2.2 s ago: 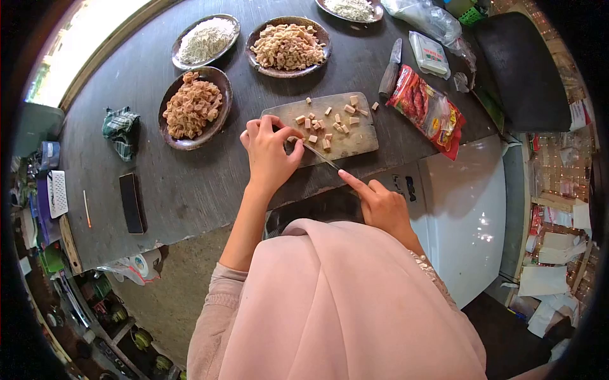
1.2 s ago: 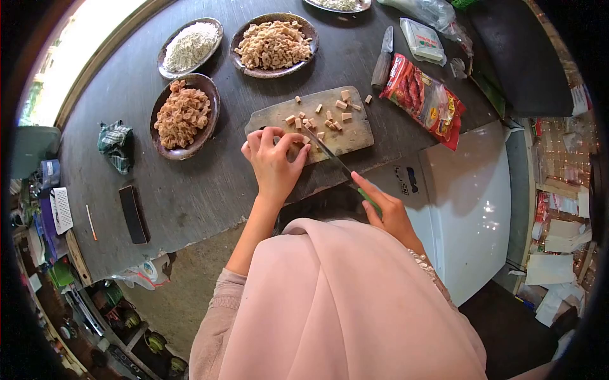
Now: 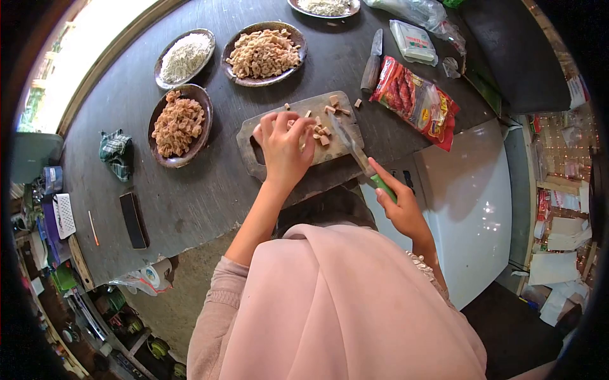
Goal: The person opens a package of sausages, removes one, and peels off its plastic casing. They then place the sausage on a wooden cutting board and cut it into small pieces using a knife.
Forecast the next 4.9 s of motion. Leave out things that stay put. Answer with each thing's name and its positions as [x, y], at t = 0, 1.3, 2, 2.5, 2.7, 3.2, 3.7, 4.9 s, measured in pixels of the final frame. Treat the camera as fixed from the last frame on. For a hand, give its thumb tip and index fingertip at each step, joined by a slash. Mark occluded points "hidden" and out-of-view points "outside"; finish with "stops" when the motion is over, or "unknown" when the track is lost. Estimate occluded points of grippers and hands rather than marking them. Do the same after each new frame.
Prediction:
green-handled knife: [362, 159] [309, 157] [377, 114] [391, 109] [376, 117] [315, 149] [302, 153] [304, 147]
short sausage strip: hidden hidden hidden hidden [290, 129] [281, 149] stops
left hand: [313, 134]/[312, 125] [262, 167]/[251, 159] [329, 121]/[326, 107] [325, 118]/[323, 103] [291, 137]/[281, 128] [283, 157]/[271, 148] [284, 157]/[277, 151] [283, 155]/[277, 151]
right hand: [380, 189]/[373, 157] [353, 175]/[323, 154] [401, 139]/[386, 111] [413, 133]/[401, 106] [403, 140]/[389, 111] [355, 170]/[333, 144] [345, 178]/[321, 152] [346, 174]/[321, 150]

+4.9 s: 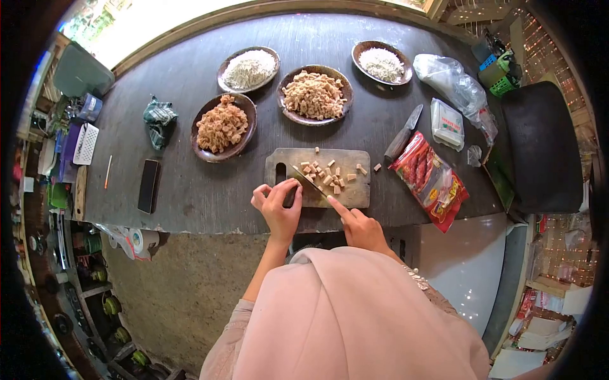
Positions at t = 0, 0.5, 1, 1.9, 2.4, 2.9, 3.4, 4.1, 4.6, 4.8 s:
green-handled knife: [319, 189] [324, 181] [318, 190] [324, 183] [311, 189] [307, 189] [331, 191] [321, 189] [304, 191] [302, 191]
short sausage strip: hidden hidden hidden hidden hidden hidden hidden [289, 170] [296, 181] [296, 183]
left hand: [298, 189]/[296, 184] [300, 191]/[300, 184] [294, 190]/[288, 180] [299, 183]/[297, 175] [293, 183]/[289, 174] [294, 183]/[291, 176] [309, 185]/[313, 178] [289, 176]/[285, 173] [294, 189]/[292, 183] [293, 189]/[292, 184]
right hand: [345, 224]/[332, 197] [349, 220]/[338, 191] [344, 226]/[332, 197] [346, 221]/[338, 192] [332, 231]/[324, 201] [323, 234]/[315, 199] [333, 231]/[337, 201] [330, 232]/[331, 202] [316, 234]/[313, 204] [315, 233]/[311, 204]

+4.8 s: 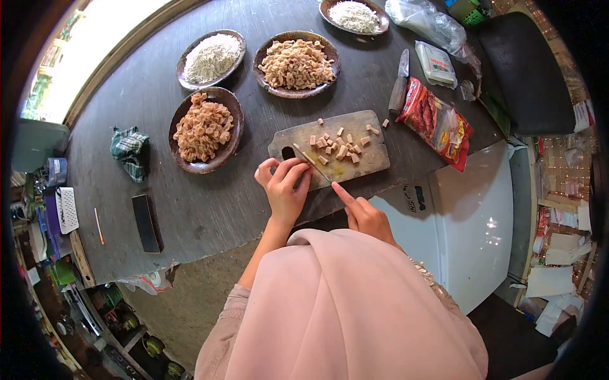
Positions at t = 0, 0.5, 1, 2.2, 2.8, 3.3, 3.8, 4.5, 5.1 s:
green-handled knife: [320, 171] [322, 166] [368, 166] [375, 161] [374, 161] [375, 162] [379, 154] [369, 153] [360, 171]
short sausage strip: hidden hidden hidden hidden hidden hidden hidden [314, 158] [316, 171]
left hand: [308, 171]/[306, 167] [310, 169]/[307, 165] [340, 139]/[339, 135] [384, 120]/[387, 119] [380, 121]/[380, 114] [377, 109]/[378, 103] [322, 165]/[318, 161] [314, 161]/[312, 156] [313, 178]/[311, 174]
right hand: [347, 211]/[336, 182] [347, 205]/[335, 177] [382, 204]/[375, 175] [396, 186]/[386, 162] [396, 185]/[386, 163] [400, 186]/[388, 163] [404, 178]/[392, 153] [396, 189]/[383, 161] [382, 204]/[373, 174]

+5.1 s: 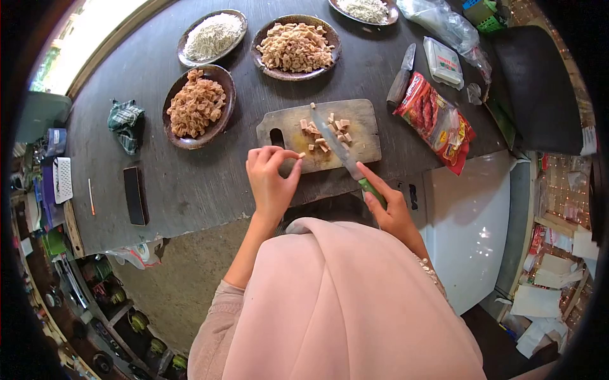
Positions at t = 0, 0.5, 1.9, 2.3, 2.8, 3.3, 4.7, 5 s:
green-handled knife: [347, 160] [327, 165] [312, 162] [310, 161] [304, 164] [304, 164] [306, 164] [333, 164]
left hand: [298, 162]/[296, 158] [300, 160]/[296, 157] [296, 162]/[292, 159] [295, 164]/[291, 162] [294, 165]/[290, 162] [292, 165]/[289, 161] [294, 163]/[290, 161] [307, 145]/[307, 140]
right hand: [367, 197]/[360, 164] [352, 202]/[341, 174] [345, 201]/[328, 176] [345, 202]/[326, 176] [340, 205]/[320, 179] [335, 201]/[320, 179] [340, 205]/[325, 178] [348, 197]/[344, 167]

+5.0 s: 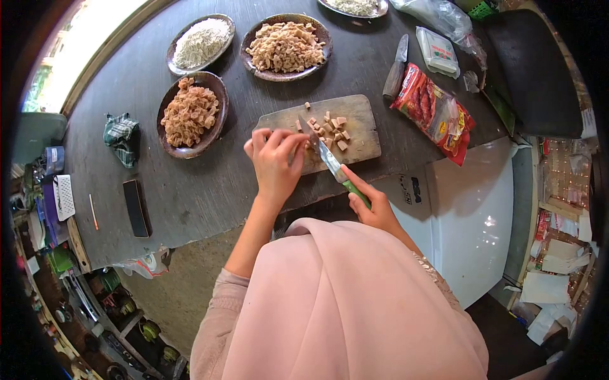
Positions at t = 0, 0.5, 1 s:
small sausage cube: [307, 105] [309, 106] [295, 150]
left hand: [304, 146]/[303, 141] [306, 107]/[303, 101] [291, 158]/[290, 154]

